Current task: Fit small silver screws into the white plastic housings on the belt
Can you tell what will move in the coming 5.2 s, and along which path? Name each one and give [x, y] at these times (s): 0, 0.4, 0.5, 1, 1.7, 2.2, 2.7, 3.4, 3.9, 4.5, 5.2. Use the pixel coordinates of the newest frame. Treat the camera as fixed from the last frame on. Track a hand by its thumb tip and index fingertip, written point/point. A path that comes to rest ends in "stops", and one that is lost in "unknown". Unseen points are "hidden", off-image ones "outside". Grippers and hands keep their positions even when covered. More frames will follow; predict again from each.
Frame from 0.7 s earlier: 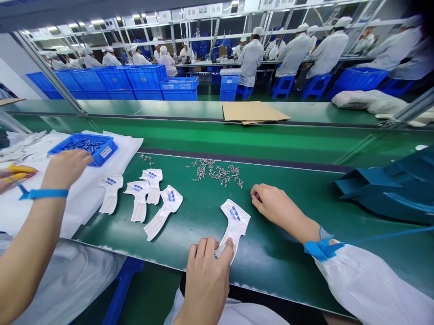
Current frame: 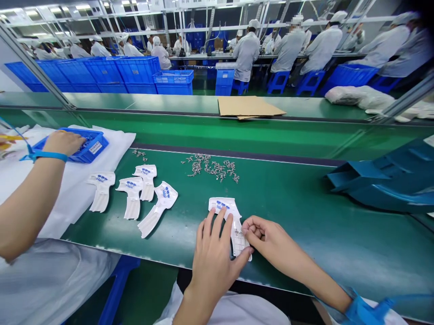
white plastic housing with blue print: [232, 224] [226, 224] [226, 223] [233, 224] [268, 128] [303, 128] stops
white plastic housing with blue print: [159, 207] [159, 207] [159, 207] [159, 207] hidden hidden [212, 218] [214, 218] [214, 223] [215, 221] [218, 222]
right hand: [245, 234]/[243, 237] [243, 233]/[243, 236] [243, 230]/[244, 232] [236, 231]/[236, 233] [263, 142]/[257, 144] [242, 180]/[237, 181] [249, 178]/[247, 180] [225, 222]/[227, 222] [217, 230]/[224, 237] [220, 230]/[223, 232] [238, 185]/[237, 186]

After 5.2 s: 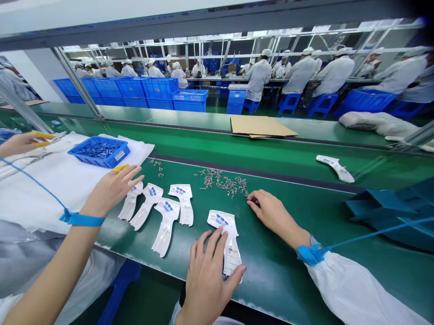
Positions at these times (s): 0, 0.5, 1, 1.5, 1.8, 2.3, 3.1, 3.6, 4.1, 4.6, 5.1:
white plastic housing with blue print: [229, 238] [230, 240] [226, 242] [222, 240] [221, 238] [227, 233] [276, 158] [304, 160] stops
white plastic housing with blue print: [184, 202] [184, 202] [184, 202] [184, 202] [184, 202] [184, 202] [182, 198] [225, 230] stops
left hand: [237, 264]/[228, 233] [236, 264]/[230, 236] [235, 264]/[232, 238] [236, 263]/[232, 240] [236, 264]/[232, 240] [234, 260]/[230, 236] [203, 230]/[202, 215] [236, 270]/[245, 258] [227, 255]/[236, 244] [227, 247]/[232, 247] [234, 255]/[225, 229]
right hand: [250, 202]/[248, 203] [251, 210]/[246, 212] [235, 245]/[236, 256] [236, 247]/[237, 258] [237, 246]/[237, 256] [236, 244]/[239, 244] [266, 165]/[269, 162] [247, 202]/[244, 203] [239, 214]/[238, 221] [228, 235]/[230, 246] [229, 236]/[231, 245]

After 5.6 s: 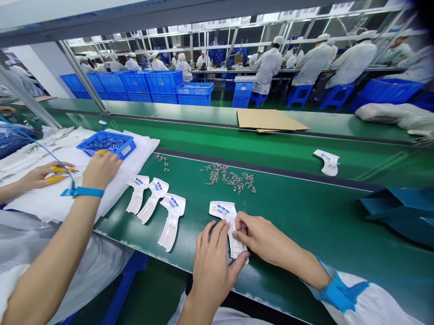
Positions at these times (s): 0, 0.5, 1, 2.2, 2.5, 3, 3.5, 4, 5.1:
pile of small silver screws: [231, 177] [231, 177] [231, 177] [231, 177] [231, 177] [231, 177] [237, 181] [235, 180] [240, 179]
left hand: [241, 253]/[232, 227] [240, 250]/[230, 224] [240, 250]/[231, 225] [236, 246]/[236, 233] [240, 252]/[235, 231] [237, 251]/[235, 232] [236, 177]/[232, 168] [225, 177]/[221, 168] [240, 190]/[236, 178]
right hand: [235, 233]/[239, 235] [256, 195]/[251, 192] [241, 195]/[238, 197] [240, 228]/[244, 240] [238, 228]/[242, 237] [248, 216]/[248, 223] [243, 186]/[240, 177] [241, 194]/[236, 181] [253, 199]/[250, 184]

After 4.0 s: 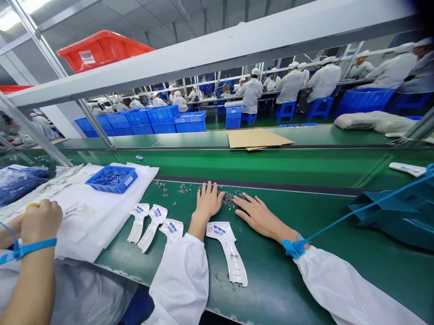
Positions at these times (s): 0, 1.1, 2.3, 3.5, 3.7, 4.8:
white plastic housing with blue print: [228, 247] [228, 247] [237, 252] [280, 175] stops
white plastic housing with blue print: [172, 235] [172, 235] [172, 235] [218, 245] [219, 244] [215, 250]
left hand: [220, 196]/[216, 188] [235, 208]/[231, 196] [239, 276]/[247, 271] [227, 265]/[233, 262] [233, 265]/[239, 262] [234, 290]/[223, 248]
right hand: [236, 212]/[231, 200] [247, 216]/[245, 201] [246, 266]/[246, 274] [247, 223]/[246, 227] [245, 258]/[242, 266] [225, 259]/[229, 265]

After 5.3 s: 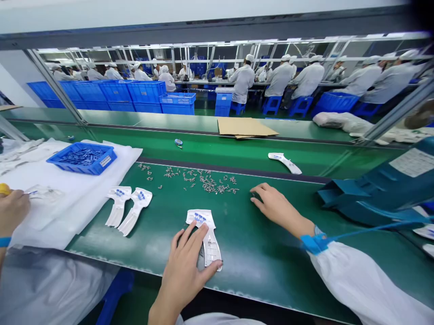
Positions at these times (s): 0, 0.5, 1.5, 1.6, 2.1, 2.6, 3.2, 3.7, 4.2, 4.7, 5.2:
white plastic housing with blue print: [207, 232] [223, 224] [219, 223] [219, 222] [225, 221] [263, 153] [282, 156] stops
white plastic housing with blue print: [136, 209] [136, 209] [136, 209] [136, 209] [136, 209] [143, 209] [217, 226] stops
left hand: [213, 259]/[210, 229] [227, 239]/[231, 227] [233, 252]/[227, 228] [233, 253]/[227, 229] [229, 247]/[225, 222] [152, 231]/[151, 222] [224, 258]/[229, 246] [220, 247]/[223, 243] [218, 244]/[216, 230] [221, 250]/[217, 229] [219, 249]/[216, 228]
right hand: [253, 198]/[249, 196] [251, 219]/[251, 224] [232, 231]/[235, 236] [232, 231]/[231, 230] [227, 230]/[232, 221] [256, 166]/[253, 164] [241, 194]/[239, 200] [223, 235]/[225, 248] [221, 232]/[223, 241] [220, 234]/[223, 234] [234, 194]/[235, 192]

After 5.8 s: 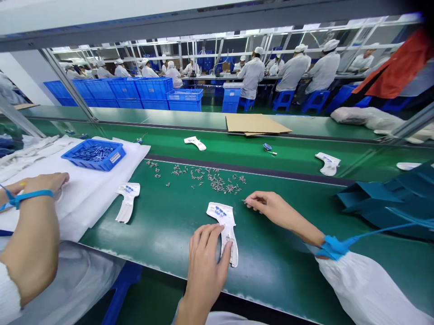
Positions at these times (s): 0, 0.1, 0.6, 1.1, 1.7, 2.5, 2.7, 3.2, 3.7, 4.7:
white plastic housing with blue print: [227, 227] [226, 226] [232, 235] [232, 235] [232, 235] [232, 235] [232, 235] [232, 235] [227, 222] [228, 226]
left hand: [225, 242]/[226, 228] [227, 230]/[229, 219] [239, 203]/[241, 205] [241, 199]/[241, 201] [241, 199]/[241, 202] [240, 198]/[241, 201] [239, 198]/[241, 201] [243, 196]/[245, 202] [225, 231]/[228, 231] [233, 238]/[238, 234]
right hand: [247, 200]/[245, 206] [243, 206]/[242, 213] [247, 201]/[245, 205] [246, 198]/[246, 199] [248, 199]/[249, 198] [247, 200]/[243, 201] [247, 199]/[243, 200] [271, 187]/[266, 184] outside [239, 226]/[239, 229]

